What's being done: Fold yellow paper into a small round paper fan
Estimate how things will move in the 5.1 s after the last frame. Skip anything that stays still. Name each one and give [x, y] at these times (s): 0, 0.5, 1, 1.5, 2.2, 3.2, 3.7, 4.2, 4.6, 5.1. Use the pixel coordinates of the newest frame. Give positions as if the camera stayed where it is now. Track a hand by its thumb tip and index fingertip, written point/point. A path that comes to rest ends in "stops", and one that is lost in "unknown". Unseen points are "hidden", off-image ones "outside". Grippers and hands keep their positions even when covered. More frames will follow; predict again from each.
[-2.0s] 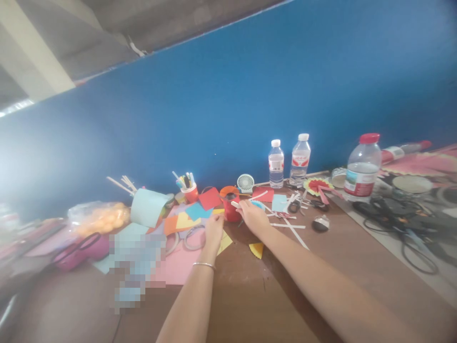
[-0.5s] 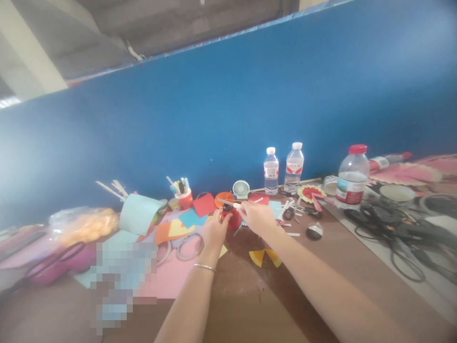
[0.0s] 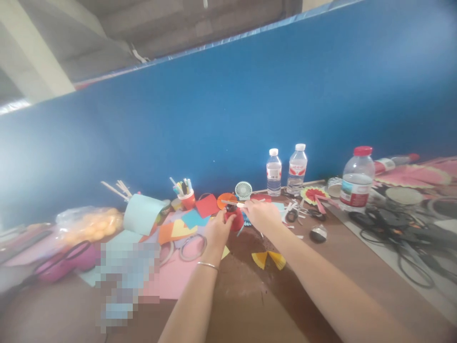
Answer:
left hand: [233, 216]/[225, 211] [233, 216]/[224, 210] [235, 217]/[221, 205] [237, 215]/[226, 195] [262, 243]/[242, 203] [240, 225]/[244, 228] [233, 225]/[237, 229] [246, 235]/[251, 237] [237, 229]/[240, 233] [258, 244]/[262, 242]
right hand: [244, 209]/[249, 208] [249, 202]/[252, 204] [270, 206]/[270, 208] [234, 216]/[238, 212] [266, 206]/[264, 213] [273, 199]/[274, 203] [323, 179]/[322, 176] [242, 231]/[242, 236] [255, 225]/[259, 229] [268, 212]/[272, 218]

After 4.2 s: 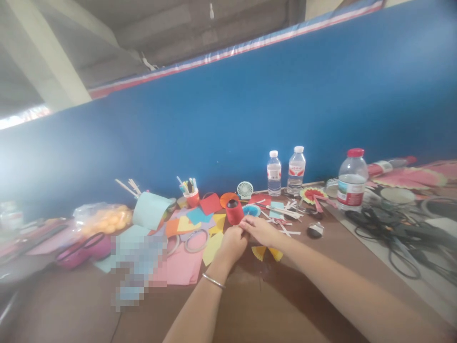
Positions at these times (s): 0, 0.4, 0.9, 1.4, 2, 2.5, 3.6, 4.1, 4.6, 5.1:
yellow pleated paper: [264, 252] [264, 252] [264, 252] [269, 248] [244, 226] [245, 226] [266, 206] [268, 201] [262, 214] [250, 223]
left hand: [246, 228]/[251, 231] [238, 223]/[241, 227] [257, 236]/[260, 235] [264, 246]/[265, 248] [247, 223]/[245, 222] [248, 224]/[247, 223] [249, 235]/[252, 237] [243, 252]/[248, 256] [239, 220]/[243, 219] [249, 225]/[248, 222]
right hand: [242, 224]/[242, 230] [255, 220]/[258, 224] [267, 208]/[271, 214] [268, 197]/[268, 201] [258, 220]/[256, 223] [252, 224]/[252, 226] [265, 207]/[276, 207] [267, 200]/[277, 201] [261, 214]/[267, 214] [250, 222]/[252, 224]

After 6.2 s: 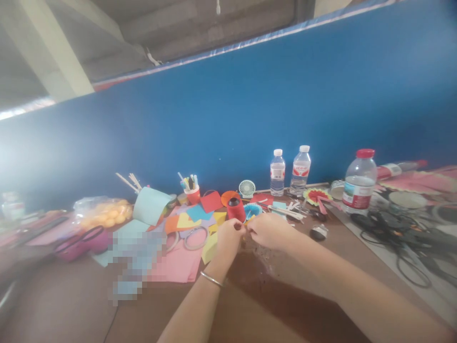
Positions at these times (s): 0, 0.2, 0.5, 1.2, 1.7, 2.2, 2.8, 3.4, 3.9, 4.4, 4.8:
yellow pleated paper: [249, 225] [262, 236] [246, 224] [256, 235] [246, 225] [237, 216] [235, 216] [237, 219] [262, 245] [253, 242] [247, 241]
left hand: [242, 229]/[245, 231] [252, 233]/[255, 234] [248, 223]/[250, 222] [256, 234]/[258, 235] [239, 227]/[240, 229] [236, 218]/[238, 221] [237, 218]/[239, 220] [241, 219]/[243, 221] [253, 239]/[254, 240] [243, 230]/[245, 230] [252, 235]/[251, 237]
right hand: [257, 231]/[258, 237] [257, 218]/[257, 222] [257, 218]/[257, 222] [260, 213]/[261, 217] [251, 228]/[251, 233] [255, 229]/[257, 232] [258, 222]/[258, 226] [256, 218]/[255, 221] [254, 218]/[254, 221] [255, 228]/[257, 233] [259, 224]/[257, 227]

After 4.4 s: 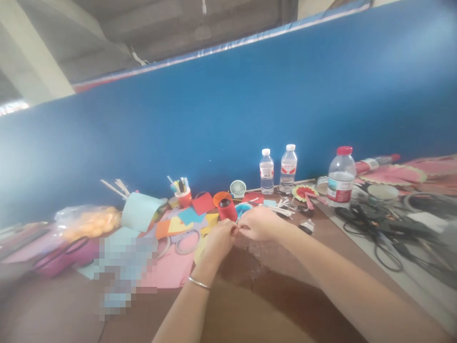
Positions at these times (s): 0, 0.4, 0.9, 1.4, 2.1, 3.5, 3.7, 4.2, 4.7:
yellow pleated paper: [244, 243] [238, 242] [240, 230] [234, 226] [226, 220] [234, 218] [243, 208] [240, 213] [237, 213]
left hand: [234, 231]/[237, 231] [243, 236]/[242, 237] [242, 233]/[243, 236] unknown
right hand: [245, 229]/[247, 233] [249, 224]/[247, 227] [252, 240]/[254, 245] [252, 234]/[253, 241] [250, 224]/[248, 226] [239, 219]/[242, 220] [245, 212]/[247, 215] [243, 216]/[246, 220] unknown

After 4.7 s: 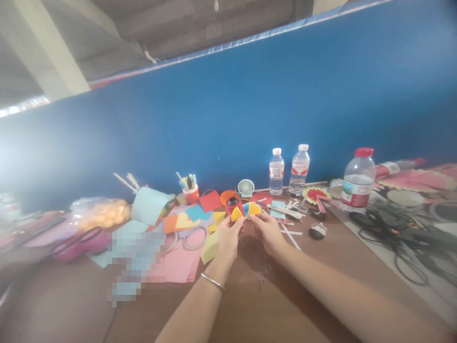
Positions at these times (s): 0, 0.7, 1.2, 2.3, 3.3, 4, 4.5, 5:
yellow pleated paper: [246, 212] [245, 211] [245, 212] [244, 216] [239, 222] [247, 227] stops
left hand: [243, 218]/[242, 215] [244, 218]/[240, 214] [244, 219]/[243, 218] [242, 217]/[239, 213] [241, 219]/[237, 209] [247, 224]/[243, 220] [249, 225]/[244, 222] [248, 228]/[245, 223]

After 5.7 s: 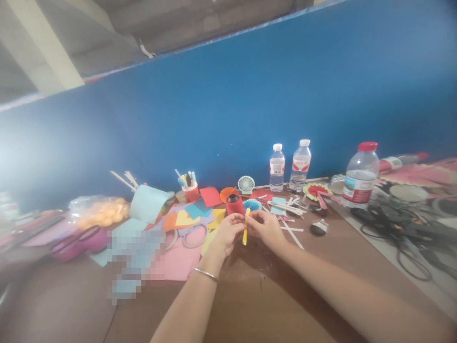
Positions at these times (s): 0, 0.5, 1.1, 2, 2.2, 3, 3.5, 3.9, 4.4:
yellow pleated paper: [246, 228] [236, 219] [235, 219] [233, 216] [232, 217] [251, 234] [244, 224] [232, 214] [237, 219]
left hand: [249, 226]/[246, 220] [238, 218]/[235, 213] [237, 217]/[232, 212] [237, 216]/[232, 213] [236, 216]/[232, 213] [252, 233]/[249, 227] [243, 225]/[240, 219] [235, 214]/[232, 212] [240, 217]/[235, 213]
right hand: [249, 217]/[249, 220] [254, 218]/[250, 219] [255, 216]/[256, 219] [255, 214]/[253, 213] [255, 217]/[256, 219] [256, 213]/[261, 216] [250, 225]/[252, 232] [253, 225]/[255, 233] [251, 213]/[249, 216]

